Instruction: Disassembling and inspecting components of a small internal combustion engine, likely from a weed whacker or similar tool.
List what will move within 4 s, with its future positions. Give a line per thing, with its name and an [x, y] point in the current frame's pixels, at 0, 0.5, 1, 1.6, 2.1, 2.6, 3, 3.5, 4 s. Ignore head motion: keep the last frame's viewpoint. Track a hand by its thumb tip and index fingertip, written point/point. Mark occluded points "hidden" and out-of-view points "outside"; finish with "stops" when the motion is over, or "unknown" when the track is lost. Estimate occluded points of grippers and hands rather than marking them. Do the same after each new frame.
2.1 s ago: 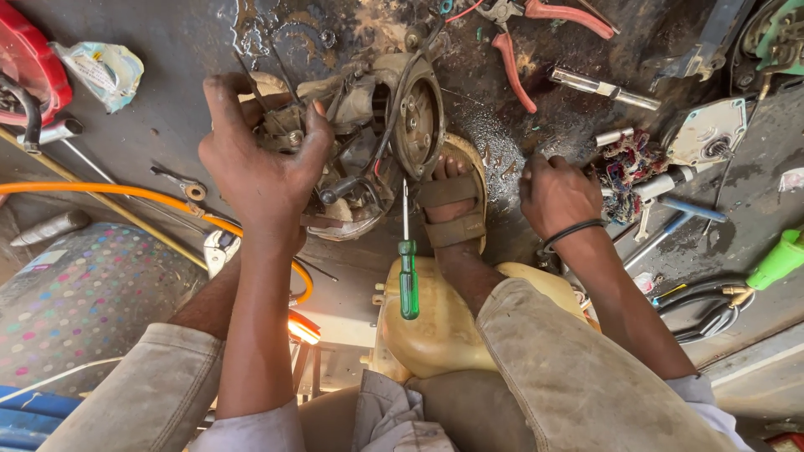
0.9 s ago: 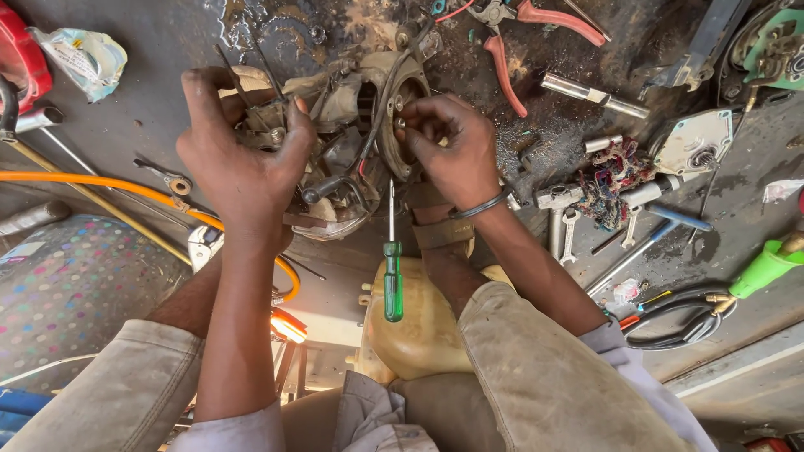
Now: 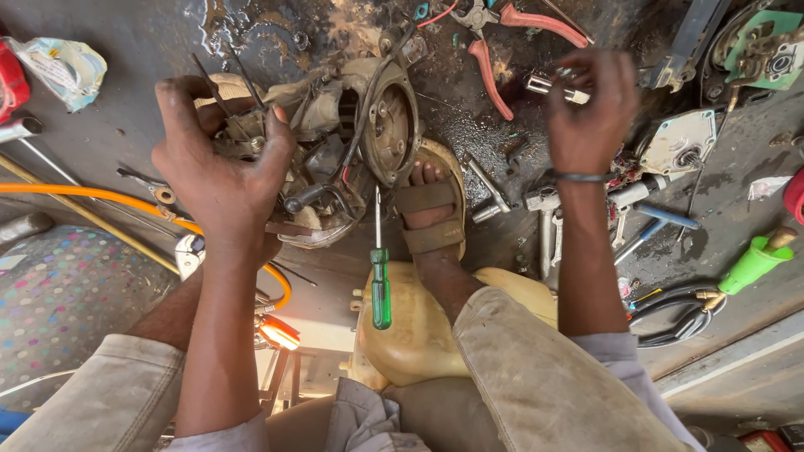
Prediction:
small metal engine block: [324, 148] [321, 144] [323, 149] [351, 152] [347, 156] [339, 159] [338, 161] [340, 154] [345, 154]
green-handled screwdriver: [379, 264] [379, 264] [379, 264] [461, 282] [467, 182] [479, 163] [447, 172] [436, 185] [447, 179]
small metal nut: [539, 100] [620, 86] stops
left hand: [275, 114]/[218, 94] [261, 112]/[203, 94] [243, 142]/[206, 126] [285, 132]/[228, 97] [273, 143]/[234, 116] [269, 149]/[229, 125] [274, 148]/[227, 124] [271, 139]/[224, 114] [278, 137]/[227, 116]
right hand: [564, 72]/[564, 64] [541, 162]/[545, 155] [533, 227]/[541, 216] [451, 324]/[455, 302] [484, 212]/[468, 181] [490, 195]/[480, 170] [463, 198]/[448, 178] [461, 228]/[429, 179] [463, 196]/[443, 172]

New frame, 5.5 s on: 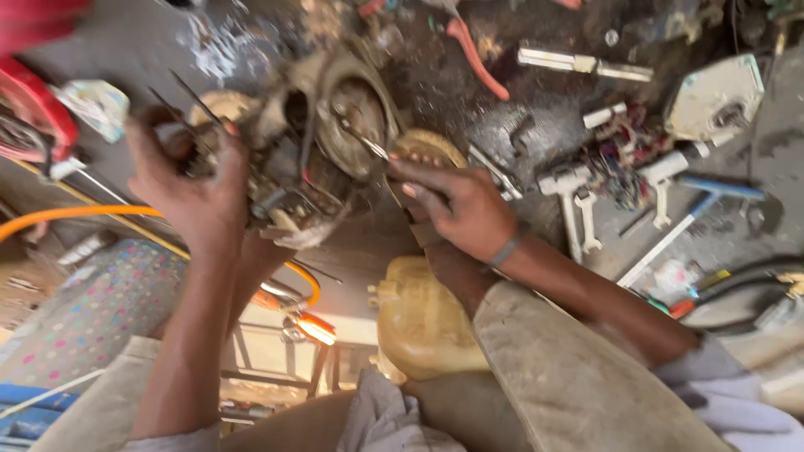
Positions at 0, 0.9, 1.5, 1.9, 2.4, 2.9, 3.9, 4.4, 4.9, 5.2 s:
small metal engine block: [301, 148] [291, 145] [287, 136] [291, 136] [306, 130] [267, 88] [266, 119] [269, 126] [273, 117] [269, 166]
green-handled screwdriver: [392, 161] [479, 162] [521, 198] [537, 206] [615, 224] [556, 83] outside outside [669, 153] [612, 191]
left hand: [223, 129]/[172, 115] [199, 136]/[156, 129] [206, 191]/[129, 172] [286, 249]/[272, 170] [307, 245]/[299, 168] [336, 205]/[247, 128] [324, 197]/[188, 146] [331, 195]/[234, 118] [338, 183]/[222, 97] [301, 212]/[164, 121]
right hand: [408, 187]/[397, 163] [479, 181]/[476, 147] [521, 213]/[526, 190] [537, 216]/[544, 206] [597, 209]/[601, 237] [582, 79]/[604, 32] outside outside [672, 134]/[689, 123] [629, 173]/[635, 163]

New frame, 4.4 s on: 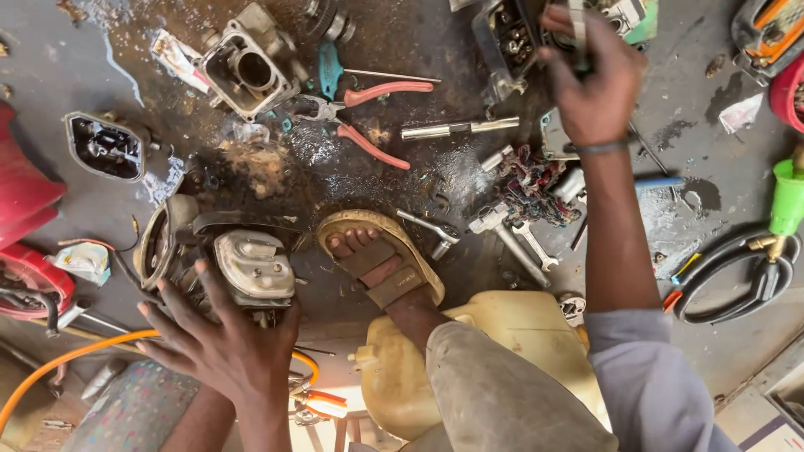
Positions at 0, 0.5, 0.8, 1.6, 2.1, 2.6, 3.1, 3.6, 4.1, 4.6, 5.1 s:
small metal engine block: [224, 261] [218, 259] [217, 297] [228, 324] [244, 333] [258, 331] [272, 330] [281, 331] [291, 331] [310, 304] [296, 271]
green-handled screwdriver: [579, 38] [573, 173] [548, 216] [450, 203] stops
left hand: [293, 292]/[193, 267] [287, 285]/[174, 261] [249, 322]/[138, 291] [222, 376]/[166, 358] [258, 373]/[178, 368] [280, 380]/[191, 361] [311, 378]/[215, 360] [334, 378]/[241, 375] [345, 372]/[254, 379] [348, 379]/[237, 351] [319, 357]/[220, 313]
right hand: [539, 58]/[548, 13] [538, 167]/[546, 156] [530, 202]/[532, 192] [398, 242]/[404, 212] [293, 256]/[302, 242] [314, 257]/[319, 243] [316, 258]/[304, 268] [320, 333]/[314, 269] [331, 327]/[323, 268] [359, 265]/[358, 259] [353, 211]/[328, 233]

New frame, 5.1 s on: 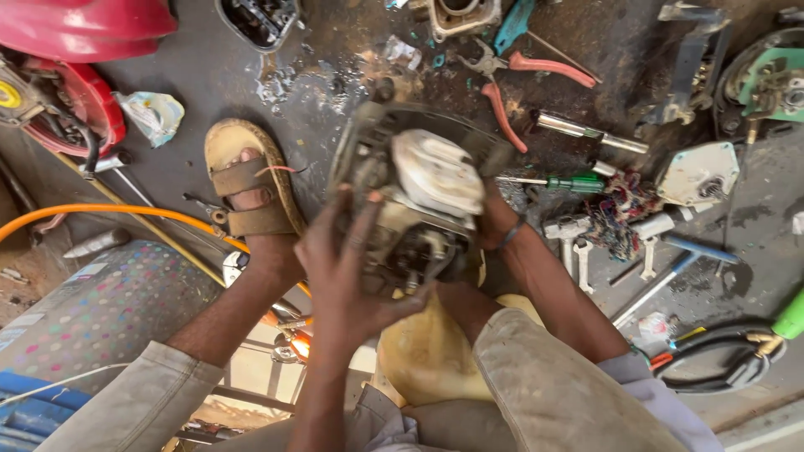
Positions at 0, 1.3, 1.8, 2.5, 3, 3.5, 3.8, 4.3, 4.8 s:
small metal engine block: [415, 195] [326, 134] [318, 114] [364, 124] [369, 119] [373, 121] [362, 121] [360, 124] [359, 128]
left hand: [433, 286]/[376, 201] [409, 200]/[305, 149] [392, 188]/[323, 123] [443, 179]/[355, 102] [446, 180]/[363, 84] [437, 181]/[360, 83] [424, 181]/[342, 80] [412, 180]/[329, 91] [409, 184]/[325, 96]
right hand: [476, 160]/[425, 174] [631, 227]/[638, 218] [655, 254]/[653, 251] [510, 182]/[510, 150] [457, 177]/[455, 148] [452, 177]/[455, 148] [443, 177]/[449, 144] [428, 178]/[437, 141] [441, 180]/[439, 150]

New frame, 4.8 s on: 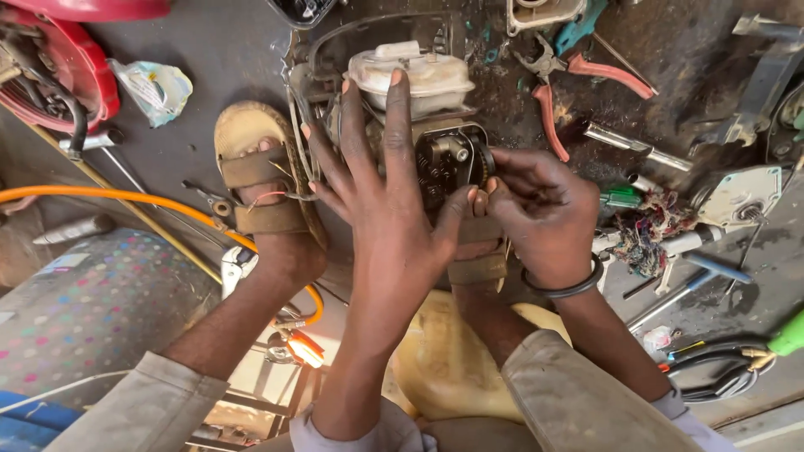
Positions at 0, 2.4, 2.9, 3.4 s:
tan plastic tub of tools: hidden outside outside [118, 206]
small printed plastic bag: hidden outside outside [20, 275]
left hand: [467, 194]/[396, 83] outside [11, 228]/outside [176, 327]/[167, 315]

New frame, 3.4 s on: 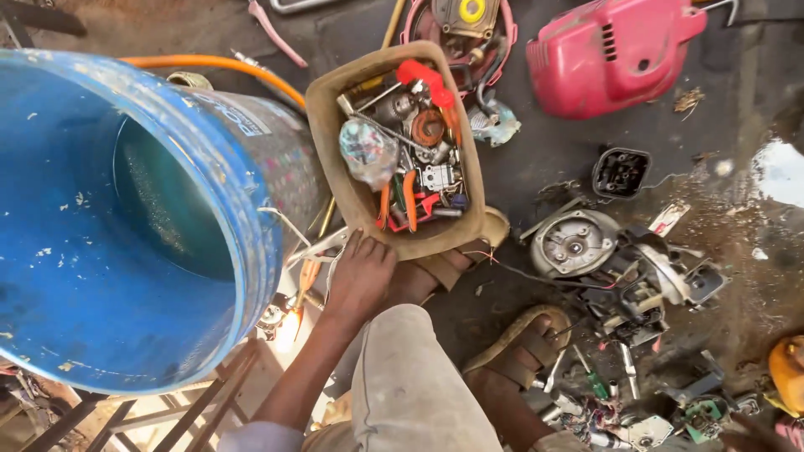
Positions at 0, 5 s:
small printed plastic bag: [368, 151] [328, 134]
left hand: [382, 266]/[385, 253] [383, 225]/[410, 196]

